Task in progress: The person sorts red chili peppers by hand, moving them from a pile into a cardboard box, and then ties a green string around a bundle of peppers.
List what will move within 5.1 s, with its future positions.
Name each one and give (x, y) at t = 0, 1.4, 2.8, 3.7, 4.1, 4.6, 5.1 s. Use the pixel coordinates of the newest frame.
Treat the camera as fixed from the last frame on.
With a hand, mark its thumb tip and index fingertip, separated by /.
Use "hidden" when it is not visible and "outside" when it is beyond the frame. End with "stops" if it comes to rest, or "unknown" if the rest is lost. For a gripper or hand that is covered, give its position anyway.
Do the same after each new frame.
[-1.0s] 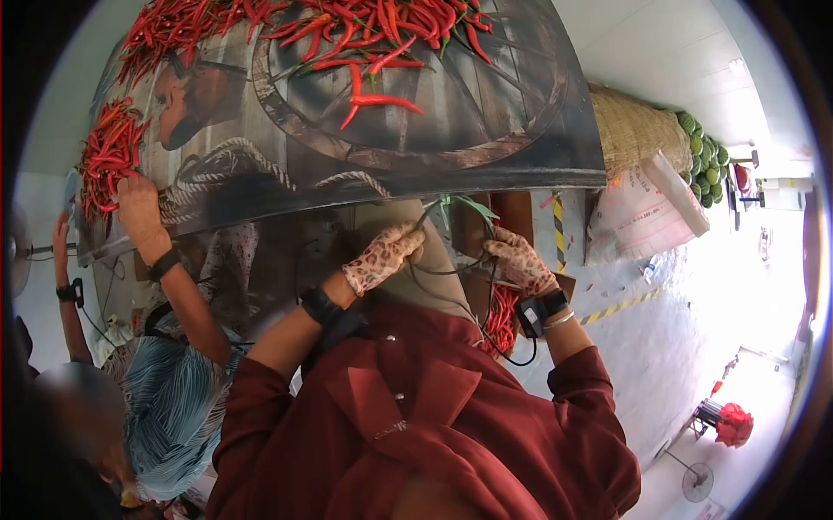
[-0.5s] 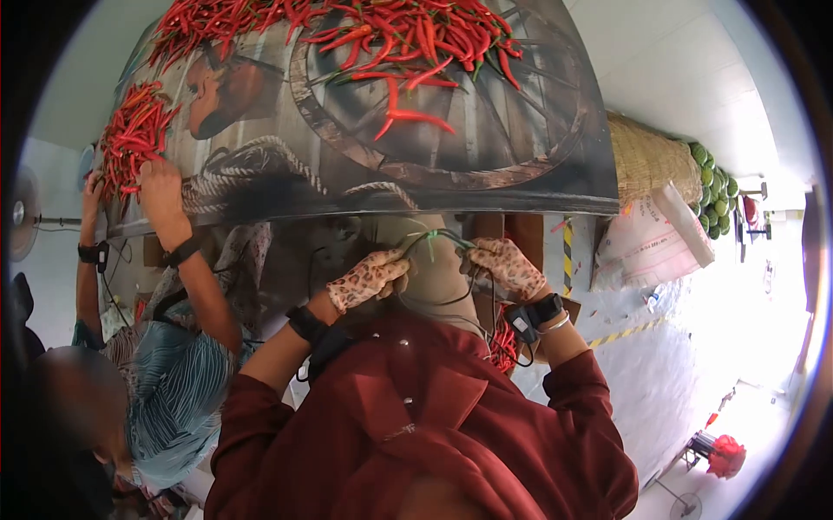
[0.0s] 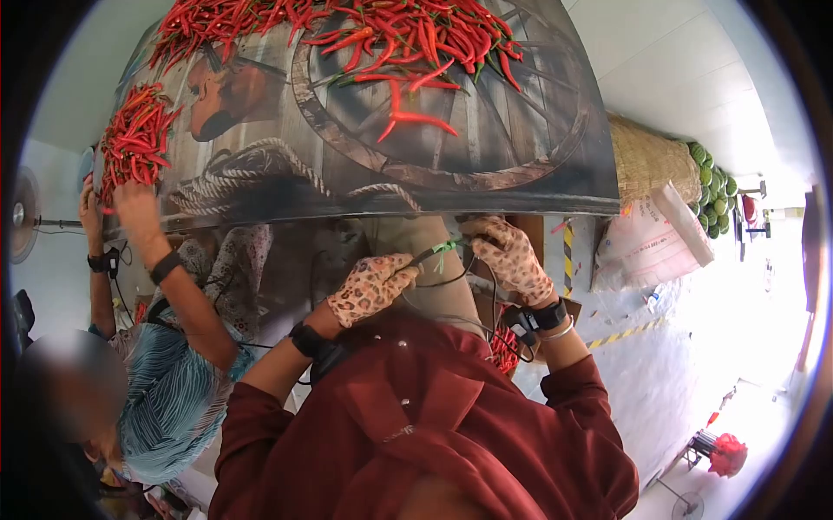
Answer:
black cable bundle: (442, 260) (446, 261) (461, 273) (466, 268) stops
green string: (444, 248) (443, 252) (455, 263) (452, 252) (449, 252) (461, 257) (458, 255)
left hand: (411, 272)/(413, 276) (428, 263)/(430, 247) (444, 266)/(449, 249) (456, 255)/(449, 243) (451, 259)/(447, 250) (436, 252)/(445, 246) (447, 260)/(451, 246)
right hand: (478, 242)/(475, 228) (456, 260)/(450, 244) (465, 258)/(461, 250) (471, 248)/(465, 249) (468, 253)/(464, 254) (473, 267)/(466, 255) (472, 273)/(469, 258)

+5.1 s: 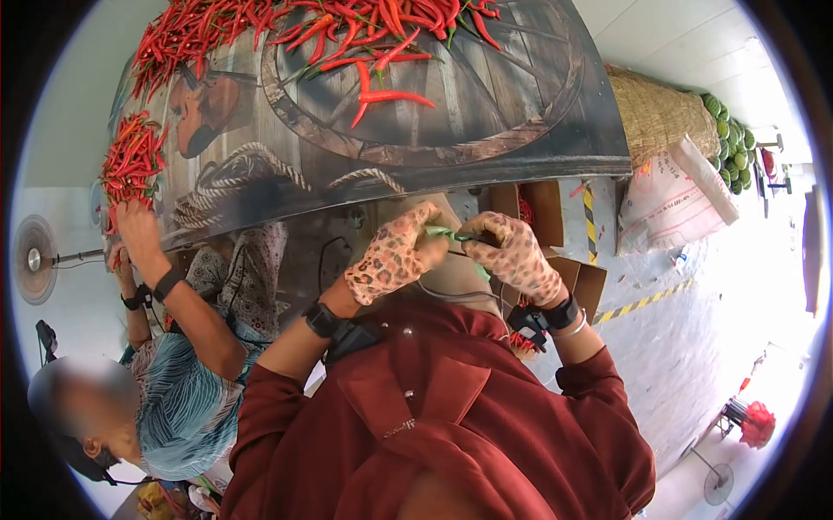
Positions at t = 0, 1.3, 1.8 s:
black cable bundle: (463, 243) (461, 263) (473, 268)
green string: (452, 234) (453, 257) (468, 259)
left hand: (440, 241)/(444, 225) (452, 265)/(453, 241) (457, 266)/(467, 251)
right hand: (468, 252)/(464, 236) (474, 257)/(467, 248) (495, 268)/(492, 257)

